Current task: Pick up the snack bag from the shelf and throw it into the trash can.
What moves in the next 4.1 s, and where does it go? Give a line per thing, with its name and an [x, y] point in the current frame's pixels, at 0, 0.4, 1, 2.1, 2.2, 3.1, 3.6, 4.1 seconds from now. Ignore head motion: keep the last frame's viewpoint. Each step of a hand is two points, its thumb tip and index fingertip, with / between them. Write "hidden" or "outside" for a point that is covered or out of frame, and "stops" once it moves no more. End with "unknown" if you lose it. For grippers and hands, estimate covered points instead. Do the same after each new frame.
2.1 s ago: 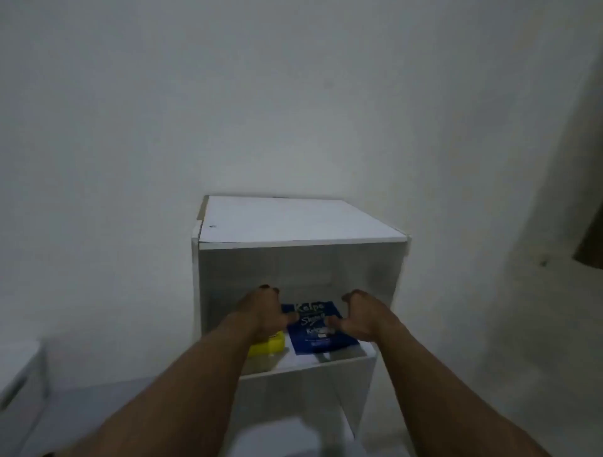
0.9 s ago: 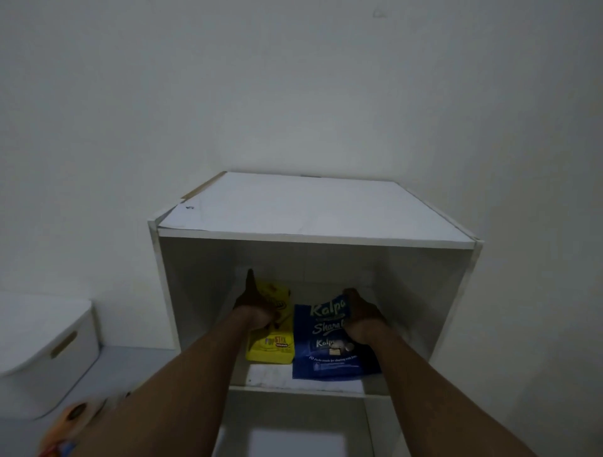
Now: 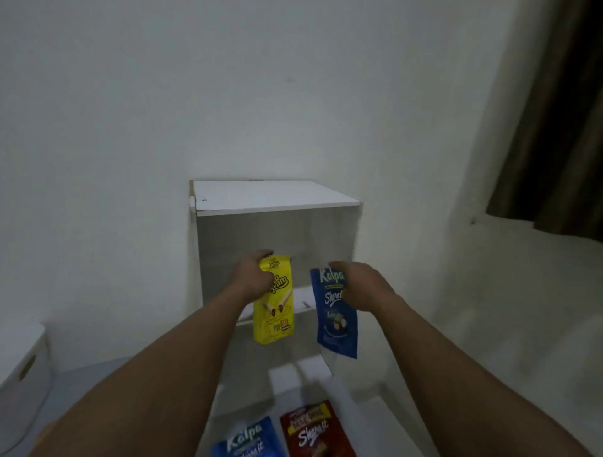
yellow snack box: [274, 300] [359, 360] outside outside stops
blue Kalpa snack bag: [335, 312] [426, 409] outside outside stops
blue Kalpa snack bag: [249, 445] [249, 445] [249, 445] [249, 445] [249, 445] [249, 445] [249, 445] outside
red Beng-Beng snack bag: [316, 434] [316, 434] [316, 434] [316, 434] [316, 434] [316, 434] [316, 434] [320, 454]
left hand: [269, 281]/[272, 255] [349, 350]/[353, 311] outside outside outside/[418, 443] [271, 433]/[243, 417] outside/[235, 434] [254, 453]/[239, 451]
right hand: [347, 292]/[333, 262] [454, 401]/[439, 353] outside outside outside [318, 420]/[326, 403] [317, 445]/[314, 405] [323, 420]/[315, 410]

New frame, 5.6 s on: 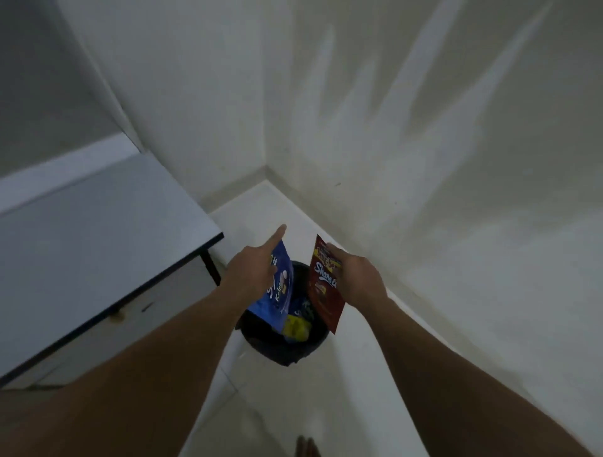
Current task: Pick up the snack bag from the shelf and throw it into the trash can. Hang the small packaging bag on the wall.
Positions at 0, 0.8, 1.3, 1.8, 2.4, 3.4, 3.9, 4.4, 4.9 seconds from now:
blue Kalpa snack bag: [274, 287] [288, 326] [288, 326] hidden hidden hidden hidden hidden hidden
red Beng-Beng snack bag: [326, 284] [308, 312] [308, 312] hidden hidden hidden hidden hidden hidden
left hand: [270, 262]/[280, 221] [291, 272]/[281, 251] [224, 173]/[189, 147] unknown
right hand: [338, 269]/[328, 240] [326, 274]/[331, 269] [283, 168]/[300, 143] outside unknown

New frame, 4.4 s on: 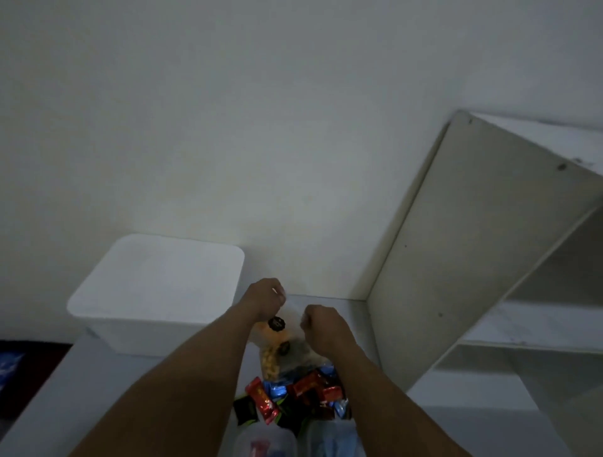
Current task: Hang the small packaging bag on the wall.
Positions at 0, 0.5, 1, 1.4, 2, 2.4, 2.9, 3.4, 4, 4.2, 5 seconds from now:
clear pouch of orange snacks: [276, 329] [309, 279] [310, 252] [310, 247] [322, 246] [318, 247] [326, 246] [328, 247] [321, 243] [322, 247] [293, 277]
left hand: [280, 297]/[283, 300] [309, 239]/[306, 243] [311, 201]/[310, 207] [318, 196]/[318, 199] [323, 192]/[320, 200] [321, 190]/[318, 198] [326, 189]/[313, 197] [319, 199]/[313, 206] [318, 208]/[325, 206] [315, 210]/[320, 209] [282, 268]/[286, 271]
right hand: [307, 323]/[308, 325] [334, 245]/[336, 249] [336, 206]/[336, 214] [342, 205]/[339, 208] [356, 207]/[354, 209] [352, 208]/[348, 210] [358, 206]/[351, 208] [348, 210]/[342, 212] [340, 220]/[332, 226] [338, 219]/[330, 225] [318, 259]/[310, 261]

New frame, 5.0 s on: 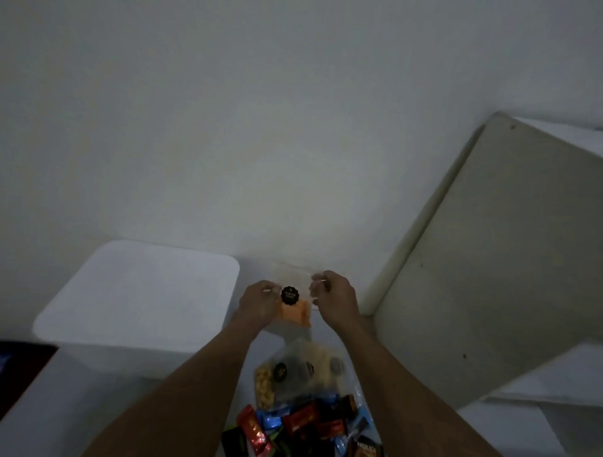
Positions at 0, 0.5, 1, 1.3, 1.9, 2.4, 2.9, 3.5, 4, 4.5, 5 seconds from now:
clear pouch of orange snacks: [291, 300] [279, 305] [282, 301] [280, 306] stops
clear pouch of golden nugget snacks: [276, 376] [276, 376] [276, 376] [276, 376] [289, 371] [327, 305] [325, 278] [342, 270] [351, 269] [342, 265] [342, 260]
left hand: [280, 290]/[284, 294] [265, 298]/[265, 297] [266, 303]/[269, 301] [282, 339]/[294, 338] [287, 329]/[291, 336] [329, 256]/[329, 262] [331, 216]/[327, 221] [338, 212]/[337, 213] [360, 214]/[354, 210] [341, 198]/[340, 205] [351, 198]/[347, 202]
right hand: [319, 283]/[310, 285] [301, 297]/[298, 296] [301, 300]/[307, 291] [294, 338]/[307, 330] [310, 366]/[314, 376] [357, 270]/[359, 270] [354, 226]/[351, 230] [380, 219]/[379, 225] [398, 213]/[391, 219] [382, 217]/[377, 221] [377, 207]/[370, 211]

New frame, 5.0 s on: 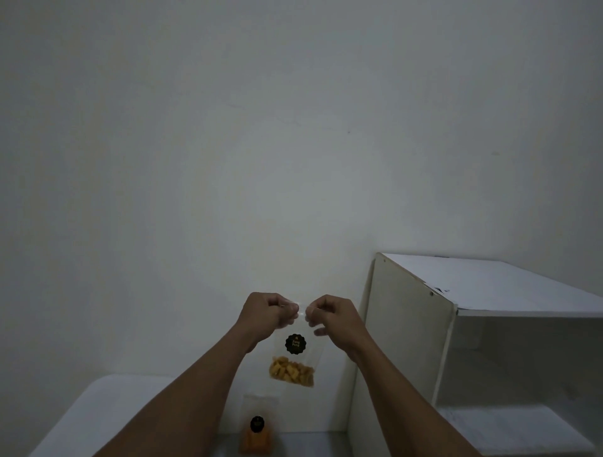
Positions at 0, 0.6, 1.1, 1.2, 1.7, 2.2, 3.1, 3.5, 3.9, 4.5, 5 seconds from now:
clear pouch of golden nugget snacks: [295, 349] [296, 348] [306, 350] [297, 349] [298, 346] [305, 352] [275, 378] [302, 385] [304, 411] [299, 422] [298, 427]
left hand: [296, 308]/[295, 311] [303, 306]/[303, 311] [302, 304]/[302, 310] [299, 303]/[298, 310] [298, 297]/[290, 303] [300, 316]/[299, 320] [292, 334]/[294, 339] [283, 383]/[285, 372] [294, 402]/[294, 406] [288, 425]/[286, 424] outside/[293, 456]
right hand: [312, 311]/[308, 315] [323, 315]/[322, 319] [319, 310]/[318, 316] [317, 312]/[315, 317] [318, 311]/[316, 318] [311, 317]/[311, 325] [287, 353]/[296, 362] [321, 378]/[311, 380] [320, 393]/[317, 401] [321, 421]/[320, 414] outside

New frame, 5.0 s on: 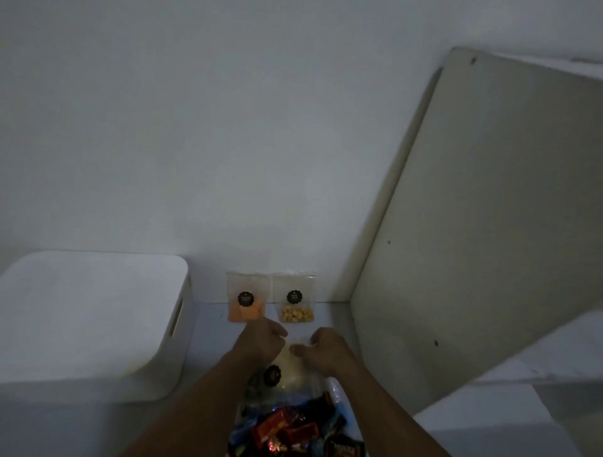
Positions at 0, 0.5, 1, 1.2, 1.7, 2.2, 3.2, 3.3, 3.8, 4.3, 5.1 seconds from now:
clear pouch of dark snacks: [269, 380] [262, 372] [209, 340] [195, 329] [210, 305] [232, 289] [229, 276] [214, 275] [210, 265] [224, 265] [239, 261]
left hand: [279, 338]/[285, 333] [254, 340]/[258, 342] [209, 241]/[220, 240] [192, 219]/[202, 217] [202, 181]/[207, 180] [210, 156]/[221, 166] [207, 127]/[219, 145] [201, 125]/[210, 144] [191, 127]/[196, 137] [209, 116]/[218, 135] [250, 117]/[228, 152]
right hand: [291, 346]/[306, 348] [279, 359]/[282, 361] [254, 256]/[258, 256] [240, 231]/[246, 237] [248, 182]/[254, 187] [285, 176]/[278, 185] [251, 149]/[251, 157] [240, 150]/[242, 157] [225, 140]/[229, 146] [277, 135]/[272, 142] [293, 166]/[271, 174]

